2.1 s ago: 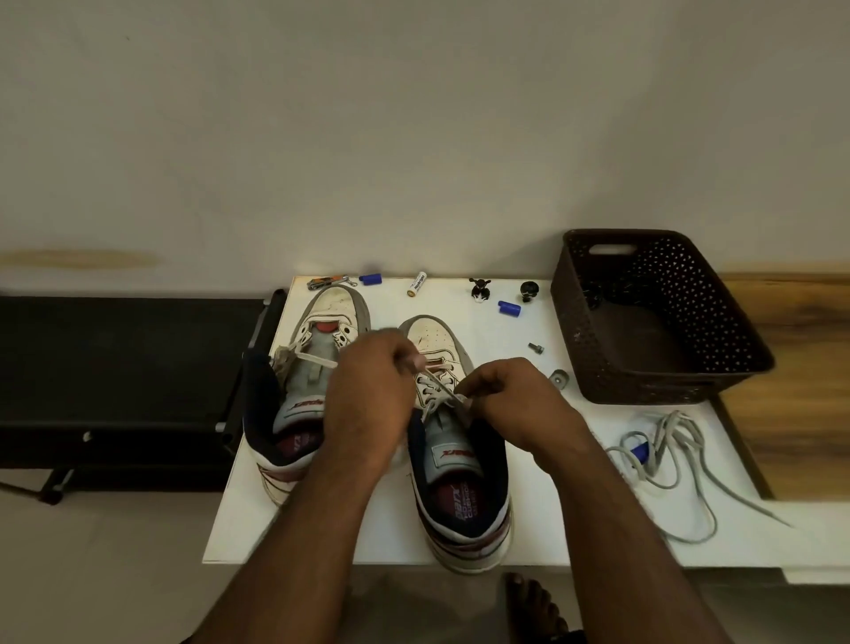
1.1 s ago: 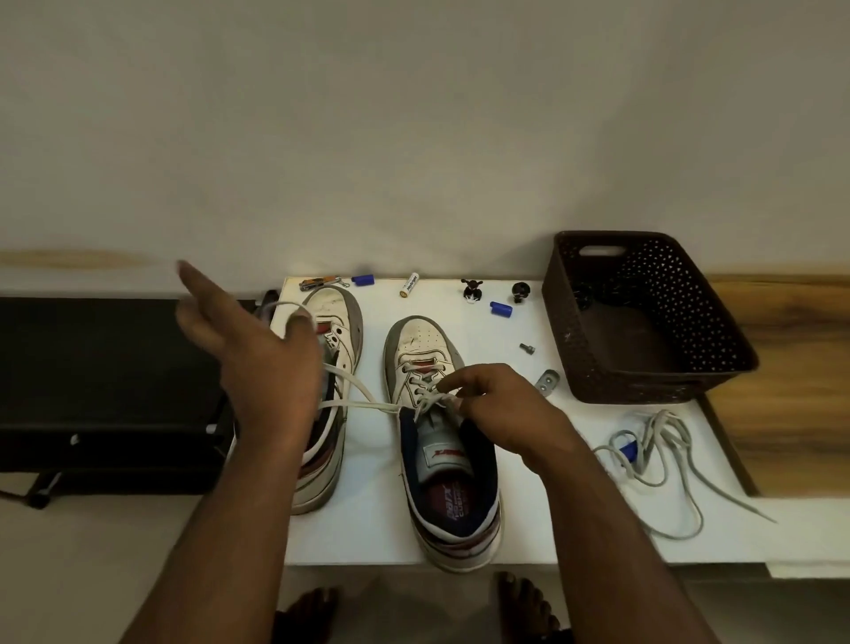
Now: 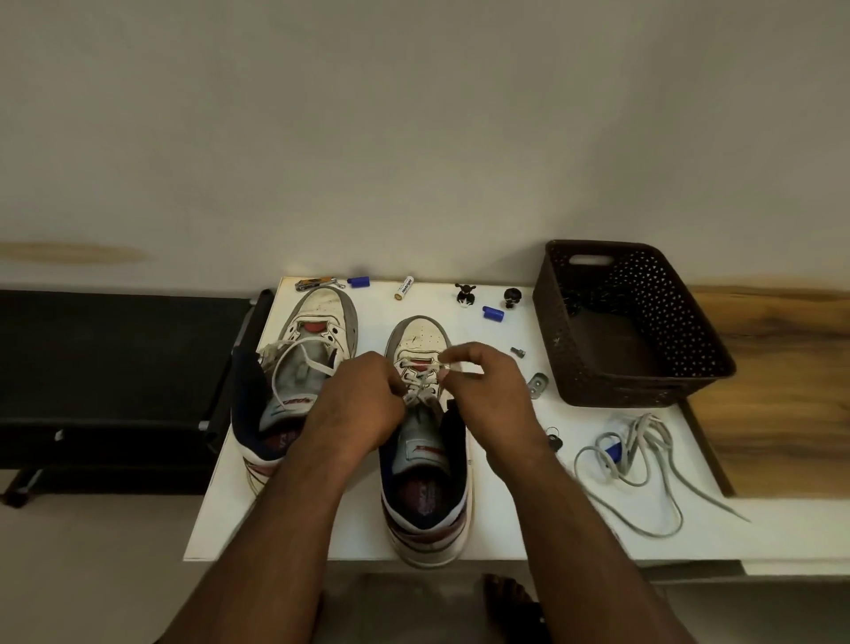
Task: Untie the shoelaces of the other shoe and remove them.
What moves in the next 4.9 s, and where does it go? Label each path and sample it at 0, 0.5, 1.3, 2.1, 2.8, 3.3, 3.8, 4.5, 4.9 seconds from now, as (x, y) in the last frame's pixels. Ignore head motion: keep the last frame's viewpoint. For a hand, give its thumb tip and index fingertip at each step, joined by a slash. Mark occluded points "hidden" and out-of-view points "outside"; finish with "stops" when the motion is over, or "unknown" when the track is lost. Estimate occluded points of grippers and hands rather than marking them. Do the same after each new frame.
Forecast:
white and navy sneaker: (422, 441) (425, 440) (425, 440) (426, 443) (439, 452) (430, 466) (441, 463) stops
white shoelace: (425, 378) (444, 381) (437, 391) (432, 388) (438, 403) (428, 409) (434, 400) (438, 387) (435, 393)
left hand: (395, 397)/(412, 387) (390, 403)/(401, 399) (398, 399)/(410, 402) (413, 396)/(409, 388) (409, 410)/(391, 412) (418, 412)/(427, 372) (419, 387)/(419, 364) (447, 386)/(445, 355) (416, 351)/(423, 355)
right hand: (436, 371)/(435, 352) (498, 334)/(491, 328) (479, 322)/(491, 317) (474, 349)/(485, 325) (478, 415)/(487, 427) (437, 401)/(449, 429) (464, 419)/(472, 430) (454, 410)/(452, 411) (454, 409)/(452, 411)

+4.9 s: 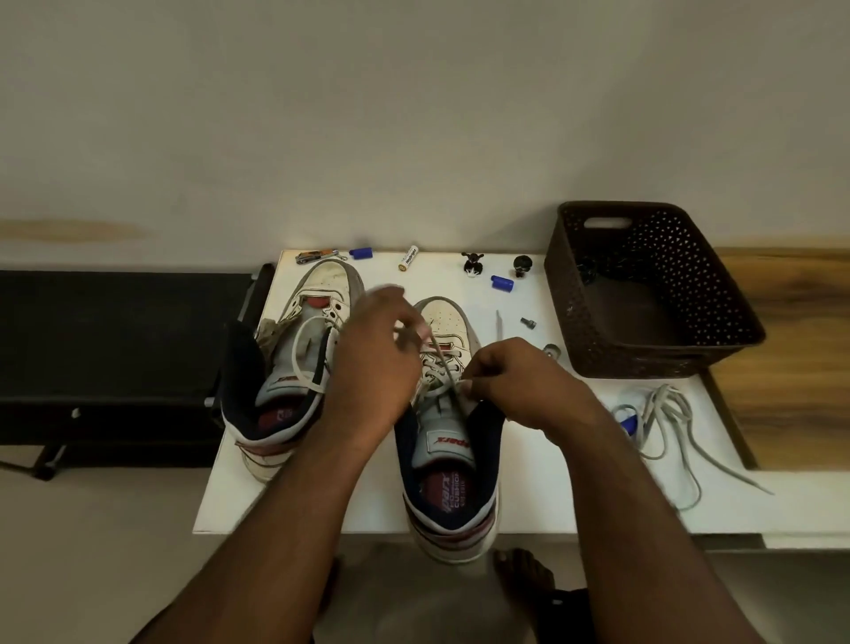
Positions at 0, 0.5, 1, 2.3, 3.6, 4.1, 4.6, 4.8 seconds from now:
white shoelace: (438, 365) (444, 379) (450, 375) (442, 378) (429, 367) (432, 373) (459, 375) (446, 374)
left hand: (417, 322)/(424, 325) (446, 372)/(443, 353) (447, 372)/(452, 359) (408, 381)/(413, 394) (412, 377)/(411, 389) (412, 378)/(415, 390) (414, 379)/(416, 388) (408, 380)/(423, 363)
right hand: (459, 382)/(457, 384) (460, 381)/(458, 384) (461, 380)/(459, 382) (472, 378)/(457, 370) (434, 372)/(431, 350) (438, 379)/(428, 363) (555, 273)/(569, 293) (469, 340)/(477, 325)

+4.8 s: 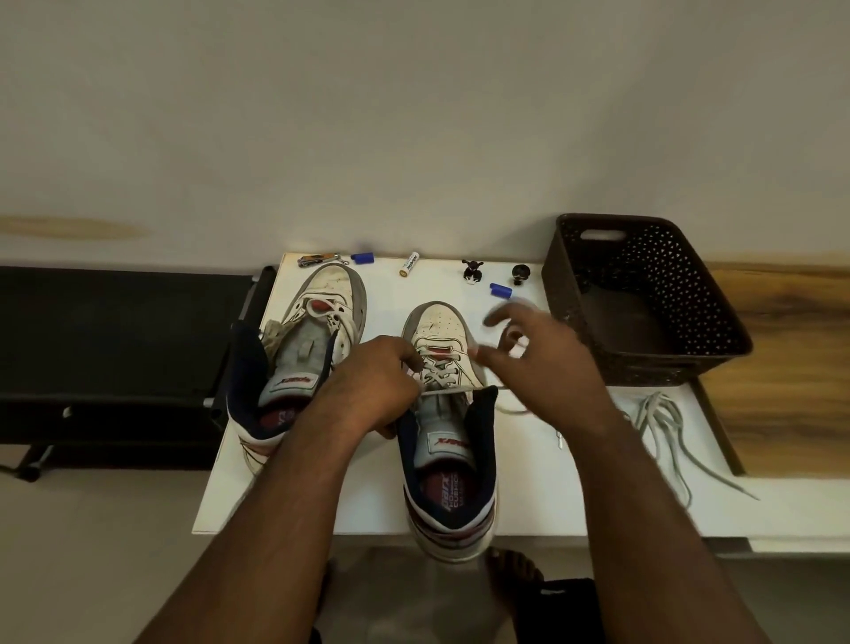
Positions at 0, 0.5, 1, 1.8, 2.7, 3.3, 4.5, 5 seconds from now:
white and navy sneaker: (445, 432) (445, 432) (445, 437) (445, 429) (447, 453) (446, 439) stops
white shoelace: (449, 378) (458, 375) (442, 373) (441, 378) (437, 383) (441, 367) (425, 364) (446, 381)
left hand: (411, 383)/(426, 367) (405, 383)/(427, 366) (435, 382)/(430, 364) (410, 393)/(396, 389) (435, 351)/(431, 340) (436, 315)/(425, 290) (341, 269)/(341, 262) (444, 375)/(432, 368)
right hand: (472, 345)/(480, 331) (494, 334)/(520, 358) (455, 372)/(450, 373) (474, 381)/(486, 395) (462, 396)/(450, 388) (469, 389)/(458, 380) stops

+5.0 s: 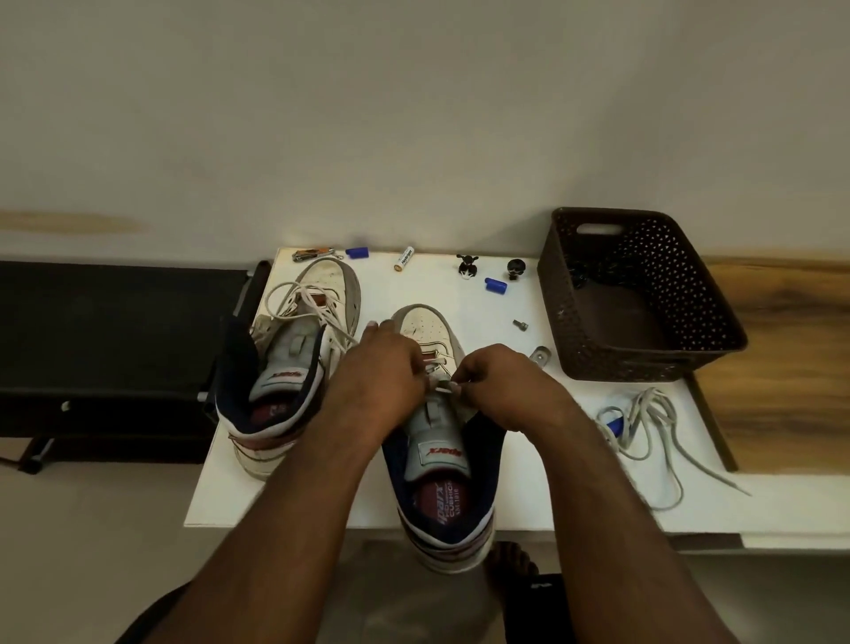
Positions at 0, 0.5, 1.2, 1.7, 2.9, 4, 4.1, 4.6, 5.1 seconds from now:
white shoelace: (436, 376) (404, 374) (430, 379) (438, 372) (419, 366) (446, 370) (442, 367) (417, 372) (444, 375)
left hand: (434, 370)/(422, 363) (312, 279)/(316, 239) (395, 393)/(404, 392) (396, 391)/(412, 388) (395, 385)/(410, 386) (398, 386)/(408, 385) (394, 388)/(406, 388) (398, 383)/(400, 388) (407, 382)/(394, 384)
right hand: (455, 385)/(447, 379) (445, 385)/(443, 358) (460, 373)/(459, 374) (478, 347)/(475, 349) (425, 362)/(422, 357) (485, 300)/(484, 299) (472, 309)/(470, 308) (424, 380)/(418, 368) (489, 332)/(502, 320)

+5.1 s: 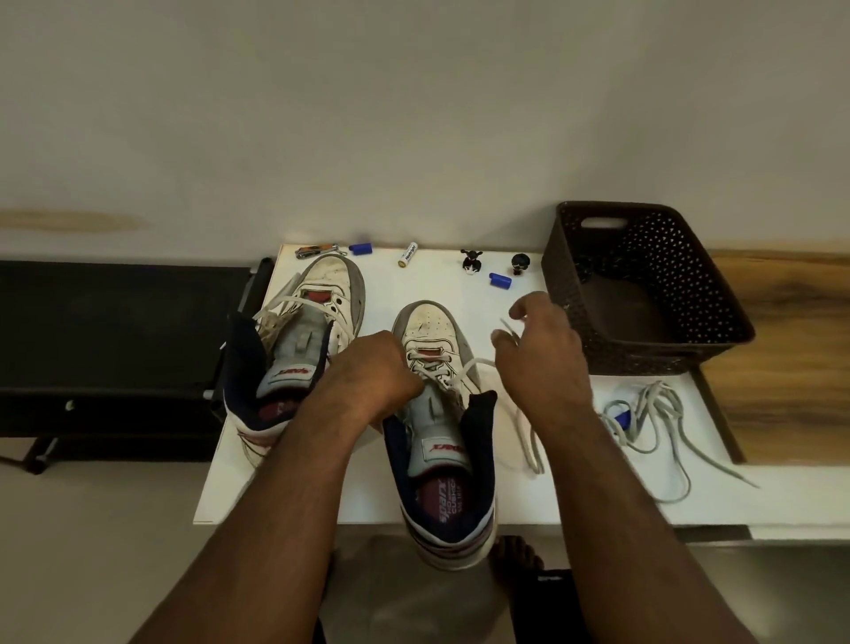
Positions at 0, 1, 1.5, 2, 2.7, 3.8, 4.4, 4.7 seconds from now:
white shoelace: (452, 370) (435, 373) (446, 373) (447, 368) (438, 363) (451, 364) (447, 363) (439, 355)
left hand: (415, 377)/(402, 380) (411, 372)/(401, 375) (435, 384)/(435, 357) (449, 370)/(441, 349) (418, 317)/(417, 319) (444, 332)/(444, 305) (440, 341)/(436, 329) (426, 345)/(428, 334)
right hand: (497, 327)/(510, 315) (454, 397)/(456, 395) (461, 397)/(460, 358) (458, 396)/(443, 345) (467, 393)/(446, 338) (462, 377)/(456, 373) (458, 374)/(449, 372) (461, 377)/(447, 368)

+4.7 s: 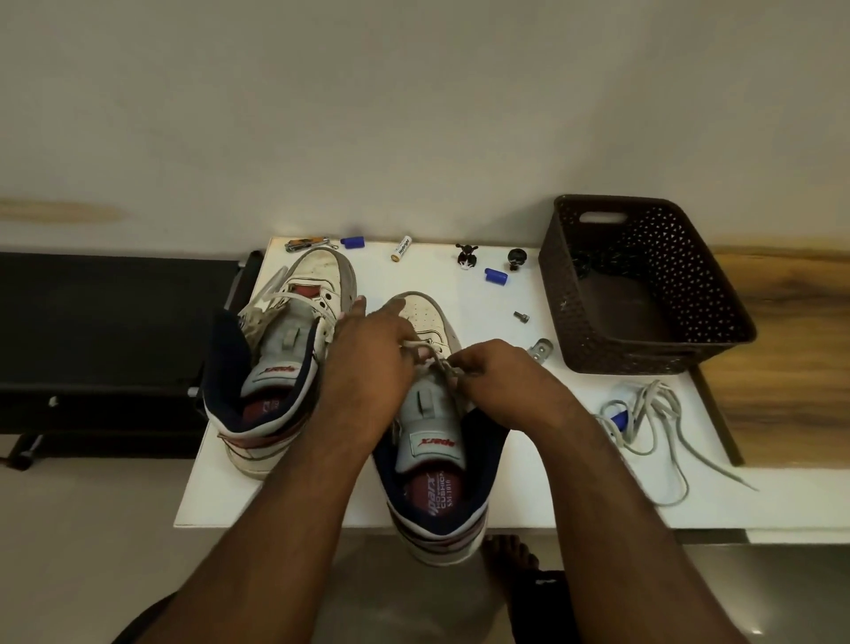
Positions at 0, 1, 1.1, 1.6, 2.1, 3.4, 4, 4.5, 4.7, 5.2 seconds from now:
white shoelace: (432, 353) (395, 351) (393, 349) (394, 371) (434, 368) (426, 358) (434, 358) (412, 356) (446, 356) (421, 356)
left hand: (418, 342)/(420, 331) (230, 244)/(230, 227) (243, 248)/(223, 205) (276, 265)/(262, 225) (431, 368)/(425, 361) (394, 371)/(393, 371) stops
right hand: (454, 375)/(439, 366) (465, 376)/(454, 356) (465, 378)/(453, 357) (455, 386)/(462, 380) (450, 383)/(451, 358) (450, 345)/(451, 351) (486, 342)/(488, 339) (426, 361)/(422, 350) (557, 304)/(559, 292) (427, 327)/(425, 332)

